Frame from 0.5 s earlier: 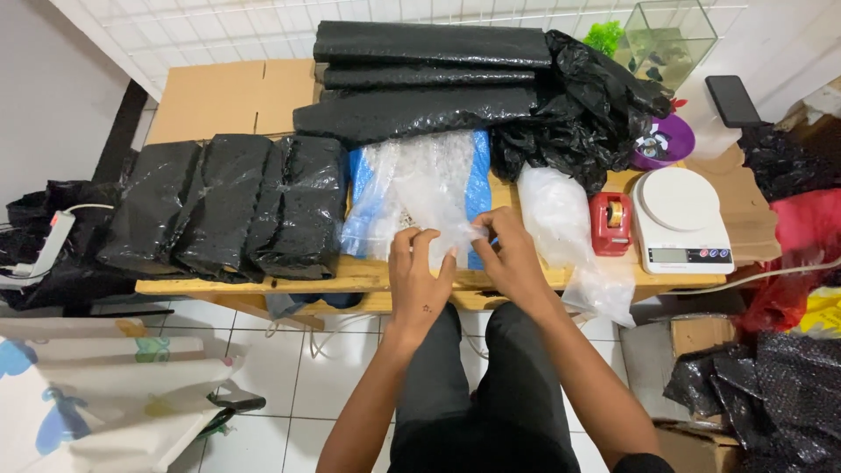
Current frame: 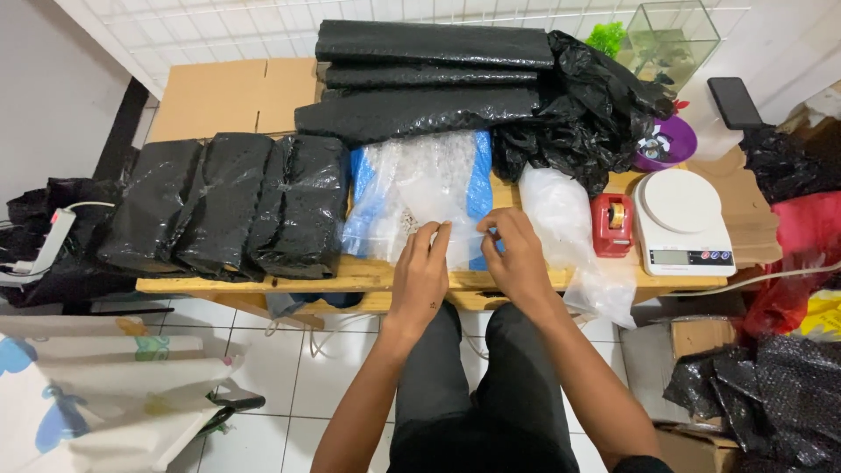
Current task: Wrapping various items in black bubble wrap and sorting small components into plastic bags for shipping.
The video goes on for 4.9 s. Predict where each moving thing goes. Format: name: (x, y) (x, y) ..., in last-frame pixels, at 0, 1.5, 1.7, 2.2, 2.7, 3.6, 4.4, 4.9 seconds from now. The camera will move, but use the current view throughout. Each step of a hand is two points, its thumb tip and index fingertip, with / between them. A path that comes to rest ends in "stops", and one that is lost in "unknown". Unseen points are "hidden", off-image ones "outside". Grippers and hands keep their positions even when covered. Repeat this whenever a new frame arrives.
small clear plastic bag: (440, 218) (439, 218) (436, 218) (444, 216) (439, 208) (374, 148) (373, 141) (379, 141)
left hand: (435, 246)/(448, 226) (424, 265)/(437, 229) (428, 258)/(435, 232) (420, 245)/(424, 240) (426, 249)/(449, 250) (385, 226)/(379, 175) (387, 221)/(376, 173) (390, 221)/(384, 175)
right hand: (490, 233)/(480, 228) (489, 239)/(470, 207) (483, 237)/(473, 201) (489, 229)/(489, 214) (490, 222)/(467, 199) (436, 233)/(442, 210) (439, 208)/(442, 206) (418, 225)/(419, 233)

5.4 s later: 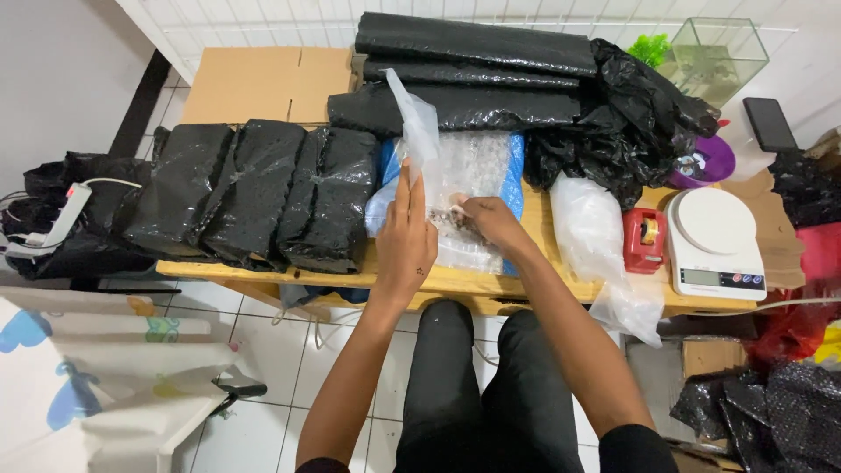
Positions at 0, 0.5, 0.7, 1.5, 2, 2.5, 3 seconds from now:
small clear plastic bag: (418, 134) (418, 135) (430, 145) (461, 155) (465, 161) (467, 168) (433, 150)
pale pink plastic scoop: (455, 206) (464, 198) (473, 198) (541, 169) (512, 174) (476, 159) (493, 141)
left hand: (420, 222)/(419, 171) (446, 220)/(422, 168) (450, 199)/(425, 162) (468, 182)/(476, 148) (496, 203)/(499, 159) (468, 179)/(466, 139) (423, 158)/(412, 118)
right hand: (465, 203)/(463, 220) (481, 195)/(479, 218) (495, 201)/(499, 224) (583, 172)/(578, 195) (533, 165)/(550, 193) (490, 158)/(503, 154) (523, 158)/(528, 152)

